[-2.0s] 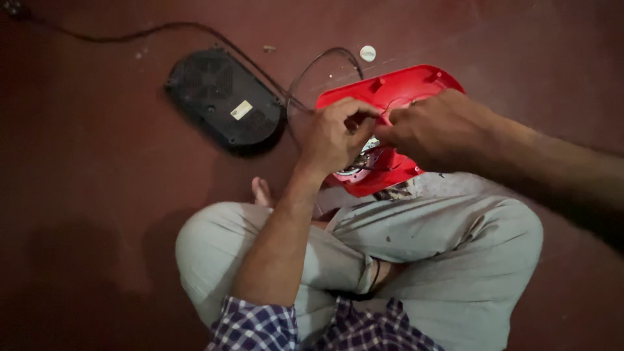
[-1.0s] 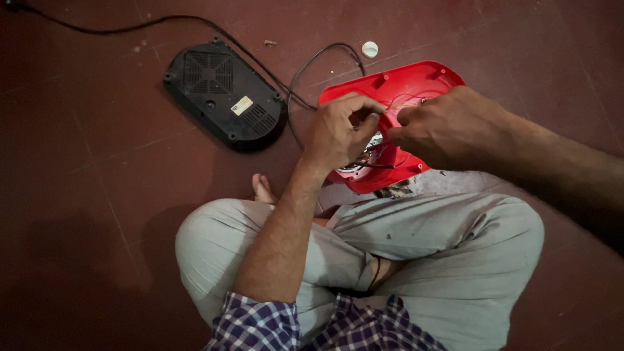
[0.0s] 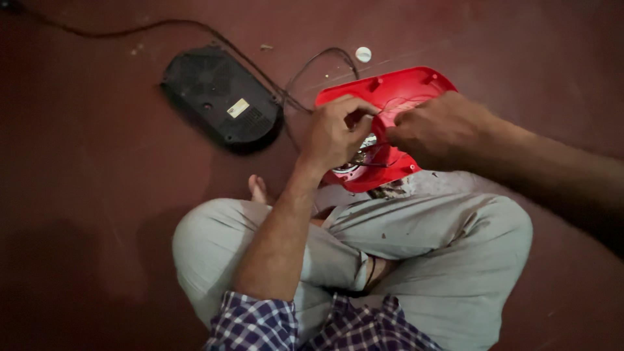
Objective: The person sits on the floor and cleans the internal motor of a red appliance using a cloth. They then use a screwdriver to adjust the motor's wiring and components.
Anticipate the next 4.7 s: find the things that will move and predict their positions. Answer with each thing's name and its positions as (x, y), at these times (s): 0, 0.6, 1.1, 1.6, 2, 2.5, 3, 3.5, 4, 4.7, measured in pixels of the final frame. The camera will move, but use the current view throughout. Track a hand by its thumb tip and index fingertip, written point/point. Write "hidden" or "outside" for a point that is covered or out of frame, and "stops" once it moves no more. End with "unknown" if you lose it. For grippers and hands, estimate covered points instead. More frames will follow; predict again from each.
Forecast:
right hand: (409, 143)/(400, 140) (406, 141)/(399, 139) (405, 142)/(409, 136) (399, 146)/(417, 137) (409, 143)/(412, 138) (402, 143)/(411, 137) (400, 134)/(408, 133) (400, 141)/(403, 136) (395, 143)/(400, 137) (395, 138)/(395, 124)

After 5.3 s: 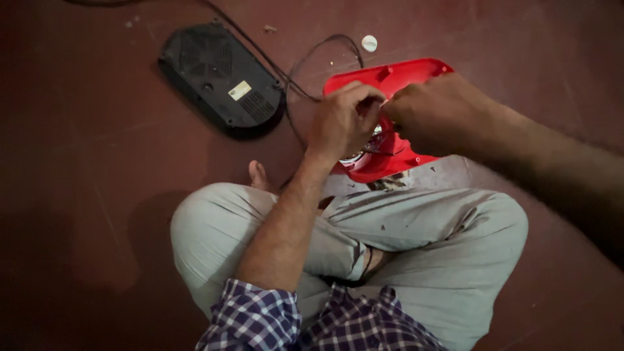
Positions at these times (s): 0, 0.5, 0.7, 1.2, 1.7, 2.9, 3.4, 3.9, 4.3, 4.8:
right hand: (407, 134)/(404, 122) (403, 131)/(390, 122) (406, 127)/(411, 121) (403, 136)/(417, 126) (396, 136)/(400, 124) (408, 130)/(408, 130) (409, 133)/(411, 125) (412, 129)/(407, 128) (401, 138)/(417, 123) (409, 140)/(407, 136)

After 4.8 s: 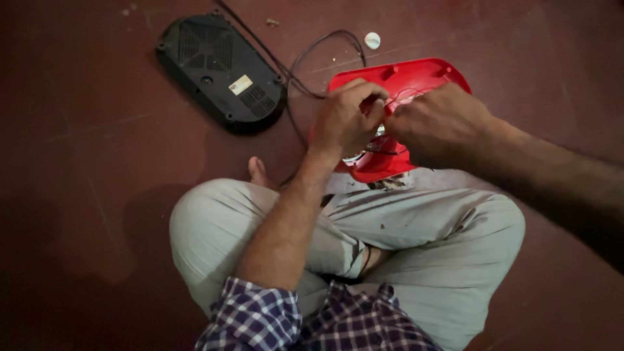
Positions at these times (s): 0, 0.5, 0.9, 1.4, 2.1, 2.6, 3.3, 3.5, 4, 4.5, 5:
green-handled screwdriver: hidden hidden hidden (404, 122) (427, 117) (416, 117) (409, 120) (408, 119) (413, 117) (414, 139) (404, 142)
right hand: (414, 137)/(412, 133) (408, 142)/(415, 135) (418, 144)/(415, 137) (408, 130)/(397, 125) (436, 129)/(446, 107) (420, 131)/(430, 113) (421, 133)/(418, 116) (415, 130)/(417, 115) (411, 124)/(420, 110) (419, 151)/(419, 133) (413, 153)/(415, 137)

